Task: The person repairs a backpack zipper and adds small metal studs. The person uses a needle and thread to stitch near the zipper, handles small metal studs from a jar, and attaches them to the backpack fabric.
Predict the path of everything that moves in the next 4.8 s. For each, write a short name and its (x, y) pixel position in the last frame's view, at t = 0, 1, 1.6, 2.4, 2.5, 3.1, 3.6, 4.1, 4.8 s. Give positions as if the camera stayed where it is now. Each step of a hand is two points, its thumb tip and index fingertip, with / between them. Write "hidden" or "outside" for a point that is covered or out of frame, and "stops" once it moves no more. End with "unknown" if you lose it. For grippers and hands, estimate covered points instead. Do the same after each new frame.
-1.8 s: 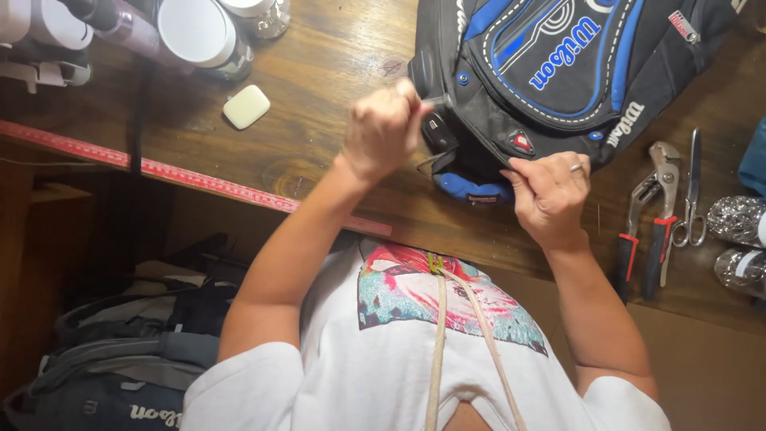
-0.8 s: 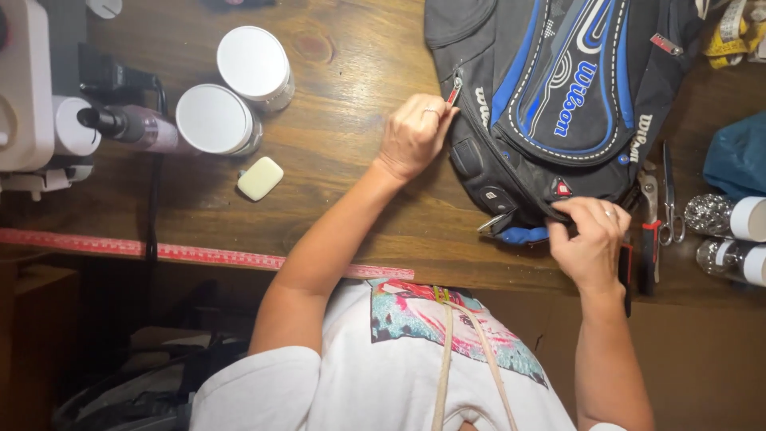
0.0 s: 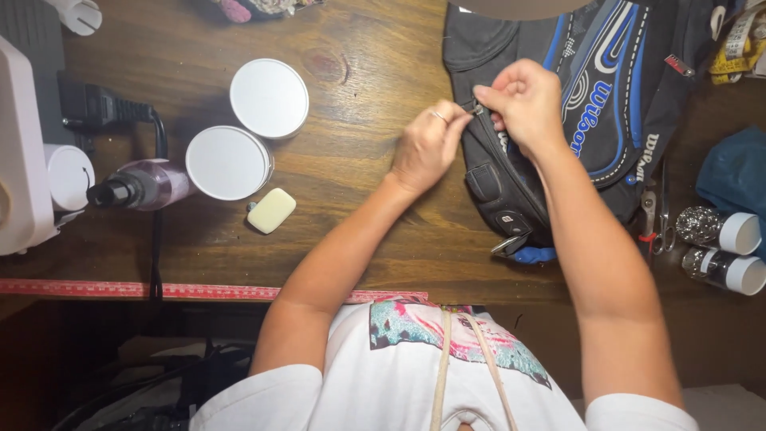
black and blue Wilson backpack: (580, 90) (588, 113) (575, 141) (597, 151) (595, 154) (551, 124) (562, 139) (556, 151) (565, 127)
left hand: (467, 118)/(461, 120) (455, 148)/(461, 142) (485, 138)/(491, 139) (550, 258)/(551, 243) (548, 264)/(549, 250) (518, 274)/(526, 263) (514, 271)/(522, 251) (515, 262)/(510, 249) (573, 169)/(559, 157)
right hand: (473, 89)/(496, 91) (456, 112)/(467, 128) (481, 164)/(477, 160) (559, 267)/(555, 262) (559, 271)/(554, 269) (630, 161)/(632, 167) (553, 197)/(560, 192) (562, 201)/(575, 202) (612, 178)/(637, 168)

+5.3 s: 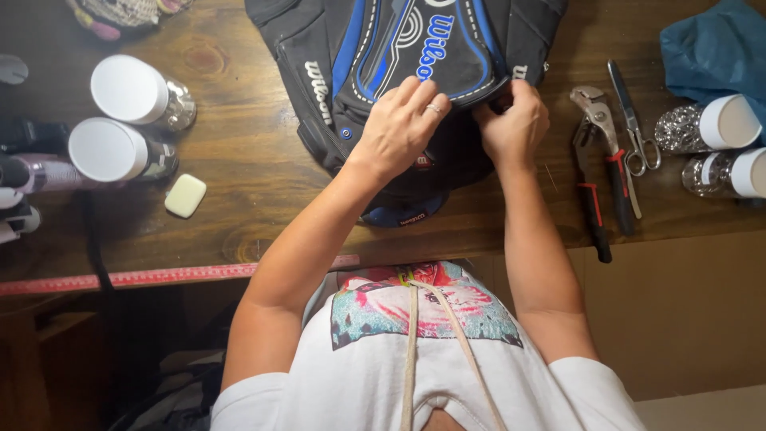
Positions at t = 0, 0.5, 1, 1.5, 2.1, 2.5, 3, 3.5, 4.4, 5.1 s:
black and blue Wilson backpack: (419, 48) (411, 57) (410, 49) (394, 61) (379, 77) (378, 79) (385, 63) (393, 54) (381, 51) (343, 70)
left hand: (435, 95)/(436, 107) (411, 101)/(414, 119) (452, 137)/(443, 117) (423, 125)/(426, 131) (384, 129)/(390, 130) (385, 130)/(388, 134) (381, 140)/(387, 140) (373, 105)/(376, 102) (363, 105)/(339, 88) (308, 181)/(283, 159)
right hand: (475, 101)/(497, 99) (487, 90)/(498, 87) (490, 88)/(489, 80) (470, 102)/(475, 82) (446, 122)/(449, 125) (446, 123)/(447, 129) (444, 138)/(438, 137) (439, 121)/(436, 114) (624, 194)/(605, 197) (311, 108)/(309, 81)

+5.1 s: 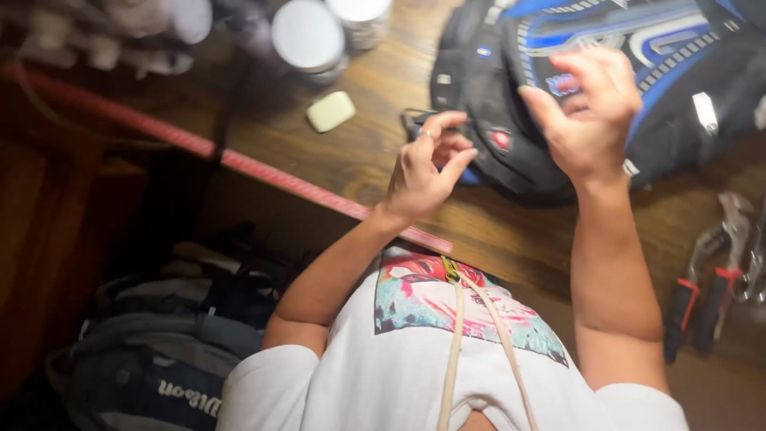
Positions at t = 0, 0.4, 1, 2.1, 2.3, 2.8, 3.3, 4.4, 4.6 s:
clear plastic jar of metal parts: (365, 20) outside (421, 101) (400, 127) (395, 128) (389, 140) (394, 143) (375, 93) (373, 96)
white jar lid: (359, 6) outside (452, 86) (418, 125) (457, 87) (393, 45) (398, 35) stops
left hand: (471, 152)/(460, 120) (382, 148)/(373, 133) (430, 142)/(395, 73) (425, 151)/(385, 94) (410, 144)/(368, 98) (405, 145)/(361, 109) (406, 143)/(387, 119) (385, 124)/(341, 84) (389, 139)/(359, 116)
right hand: (526, 86)/(552, 60) (415, 28)/outside (441, 136)/(450, 53) (385, 175)/(413, 94) (462, 107)/(410, 75) (397, 67)/(399, 39) (420, 142)/(416, 136) (580, 397)/(566, 387) (667, 429)/outside

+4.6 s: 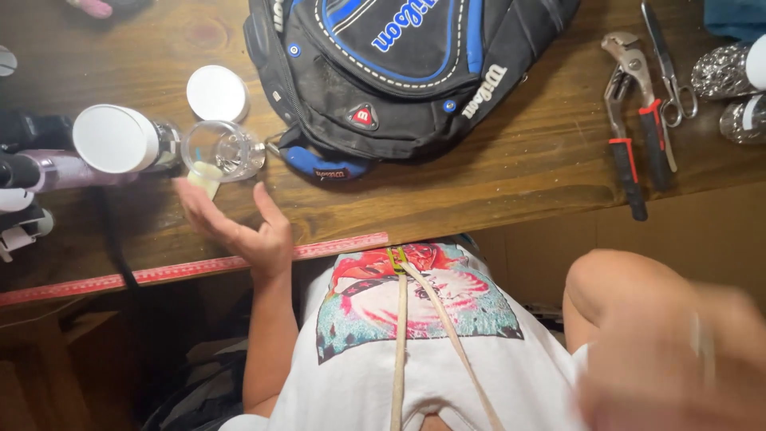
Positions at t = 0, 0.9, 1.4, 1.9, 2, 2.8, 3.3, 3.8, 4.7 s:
black and blue Wilson backpack: (401, 42) (424, 8) (358, 16) (358, 16) (358, 16) (413, 2) outside (422, 13) (418, 41)
clear plastic jar of metal parts: (225, 151) (225, 151) (219, 152) (212, 132) stops
small metal zipper slider: hidden (474, 104) (221, 154) (276, 150) (333, 155) (270, 186) (463, 64) (508, 72) (479, 95)
left hand: (255, 185)/(206, 187) (437, 103)/(429, 105) (256, 165)/(147, 170) (248, 153)/(172, 143) (285, 158)/(251, 151) (435, 101)/(430, 101) (456, 102)/(447, 94) (465, 101)/(462, 90) (462, 109)/(461, 107)
right hand: (589, 332)/(586, 359) (477, 102)/(470, 90) (234, 154)/(221, 153) (267, 157)/(266, 147) (326, 162)/(324, 150) (274, 176)/(275, 180) (457, 66)/(464, 69) (512, 74)/(511, 64) (484, 88)/(486, 80)

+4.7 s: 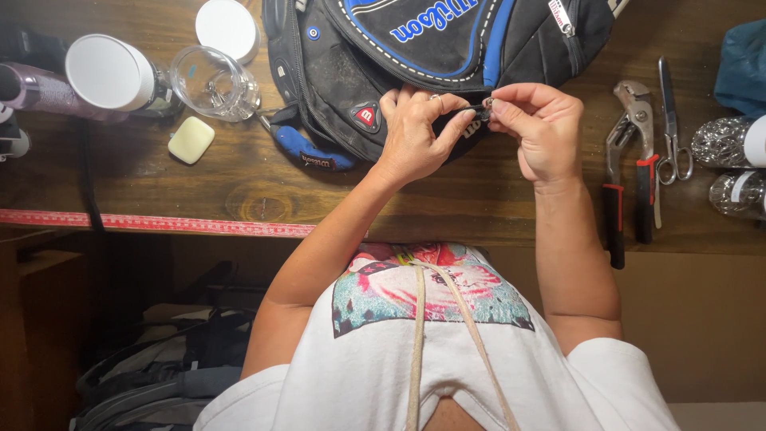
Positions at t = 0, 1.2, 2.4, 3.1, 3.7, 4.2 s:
black and blue Wilson backpack: (437, 36) (427, 42) stops
small metal zipper slider: (487, 105) (480, 112) stops
left hand: (467, 115)/(467, 113) (462, 120)/(464, 119) (461, 123)/(463, 122) (458, 123)/(461, 122) (457, 121)/(459, 128) (460, 120)/(463, 117)
right hand: (493, 100)/(496, 92) (492, 107)/(490, 101) (487, 112)/(480, 116) stops

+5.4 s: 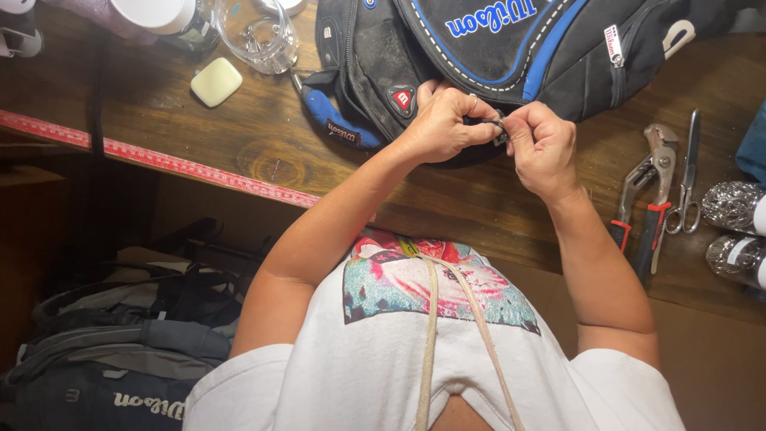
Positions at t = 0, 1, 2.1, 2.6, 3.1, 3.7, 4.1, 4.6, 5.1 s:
black and blue Wilson backpack: (491, 36) (493, 26) outside outside outside outside outside outside outside
small metal zipper slider: (502, 122) (505, 128) (519, 110) (528, 111) (528, 111) (524, 107) (538, 98) (505, 103) (508, 112)
left hand: (495, 131)/(500, 130) (484, 136)/(503, 120) (518, 92)/(528, 95) (522, 94)/(562, 75) (517, 99)/(531, 92) (517, 94)/(525, 95) (528, 87)/(539, 88) (531, 84)/(540, 84) (524, 95)/(530, 96)
right hand: (510, 111)/(505, 132) (500, 133)/(501, 131) (520, 120)/(519, 118) (527, 115)/(524, 120) (526, 116)/(526, 121) (521, 115)/(522, 116) (535, 102)/(533, 109) (507, 112)/(511, 110) (509, 112)/(508, 115)

